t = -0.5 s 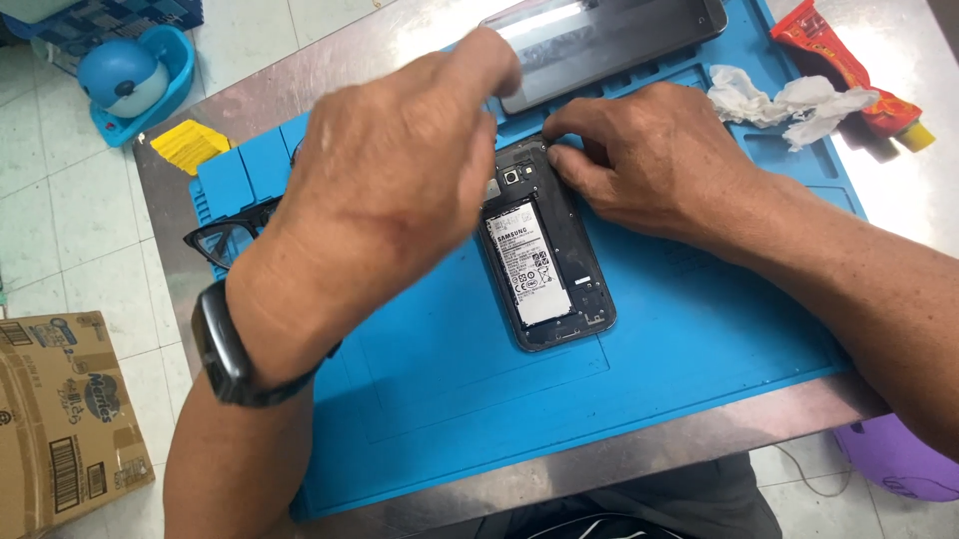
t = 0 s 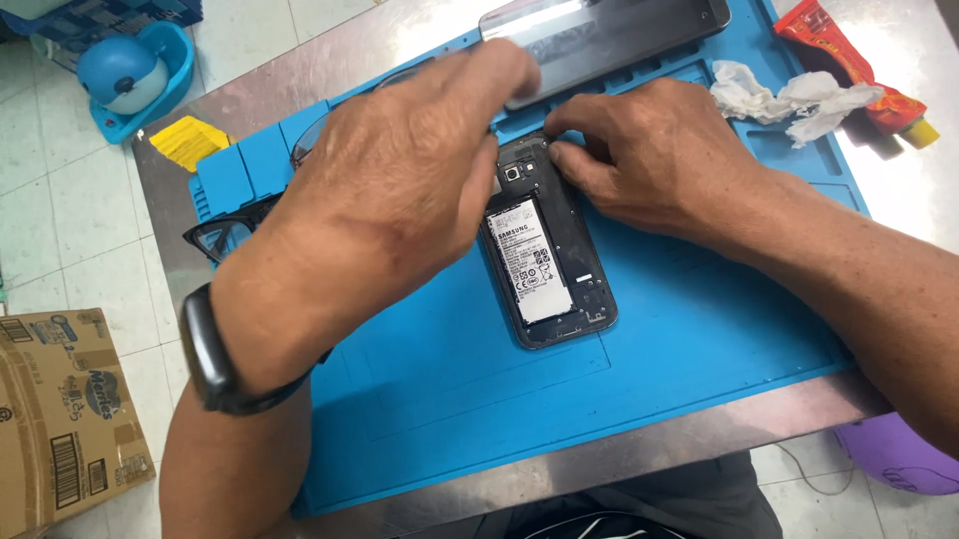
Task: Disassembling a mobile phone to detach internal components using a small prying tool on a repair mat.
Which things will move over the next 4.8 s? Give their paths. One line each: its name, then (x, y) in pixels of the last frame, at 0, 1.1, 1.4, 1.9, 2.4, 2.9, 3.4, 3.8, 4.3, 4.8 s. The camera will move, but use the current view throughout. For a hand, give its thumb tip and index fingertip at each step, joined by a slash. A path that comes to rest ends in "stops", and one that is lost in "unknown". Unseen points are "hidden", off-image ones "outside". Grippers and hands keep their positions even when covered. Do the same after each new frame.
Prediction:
small metal screwdriver: hidden hidden (459, 114) (492, 73) hidden hidden hidden hidden hidden (538, 133)
left hand: (479, 142)/(509, 96) (494, 142)/(536, 37) (514, 90)/(451, 86) (506, 95)/(476, 75) (489, 121)/(502, 89) (503, 106)/(484, 89) (525, 144)/(556, 105) (532, 152)/(574, 78) (541, 182)/(581, 111) (556, 149)/(539, 114)
right hand: (565, 147)/(552, 130) (565, 147)/(552, 131) (564, 148)/(553, 131) (564, 147)/(553, 130) (563, 147)/(552, 133) (561, 148)/(552, 134) (567, 150)/(551, 133) (570, 150)/(548, 131) (570, 149)/(585, 145) (571, 148)/(580, 145)

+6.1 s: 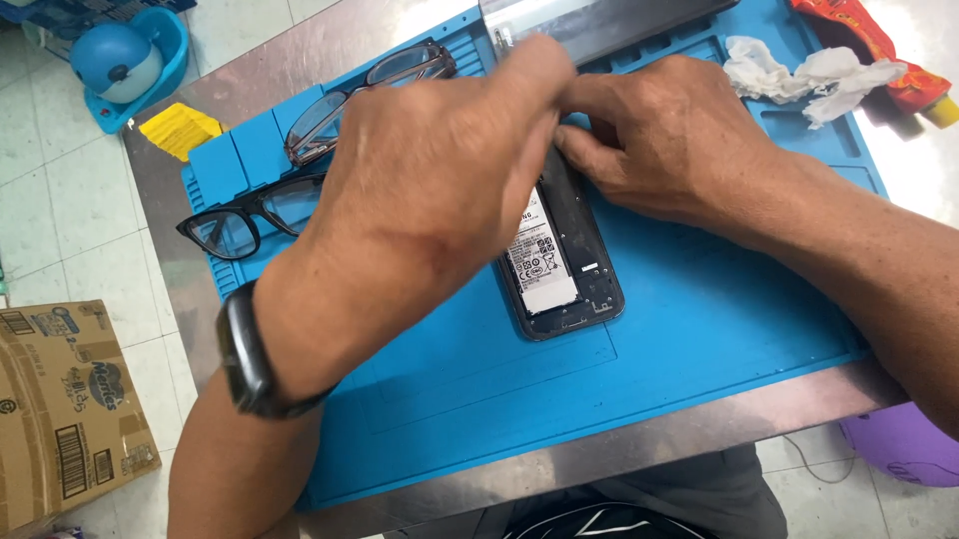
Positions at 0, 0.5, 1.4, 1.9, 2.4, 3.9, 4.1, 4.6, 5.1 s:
small metal screwdriver: hidden (535, 67) (540, 94) (543, 107) (520, 84) (547, 156) (537, 136) (505, 81) (537, 62)
left hand: (535, 112)/(522, 99) (523, 145)/(582, 111) (534, 142)/(581, 87) (562, 117)/(548, 78) (521, 149)/(586, 85) (551, 156)/(548, 114) (588, 135)/(524, 124) (518, 139)/(581, 92) (529, 126)/(570, 103)
right hand: (577, 131)/(559, 116) (579, 127)/(605, 131) (575, 131)/(605, 129) (578, 128)/(604, 130) (579, 124)/(615, 134) (580, 132)/(578, 129) (588, 137)/(597, 131) (579, 130)/(571, 112) (578, 130)/(602, 126)

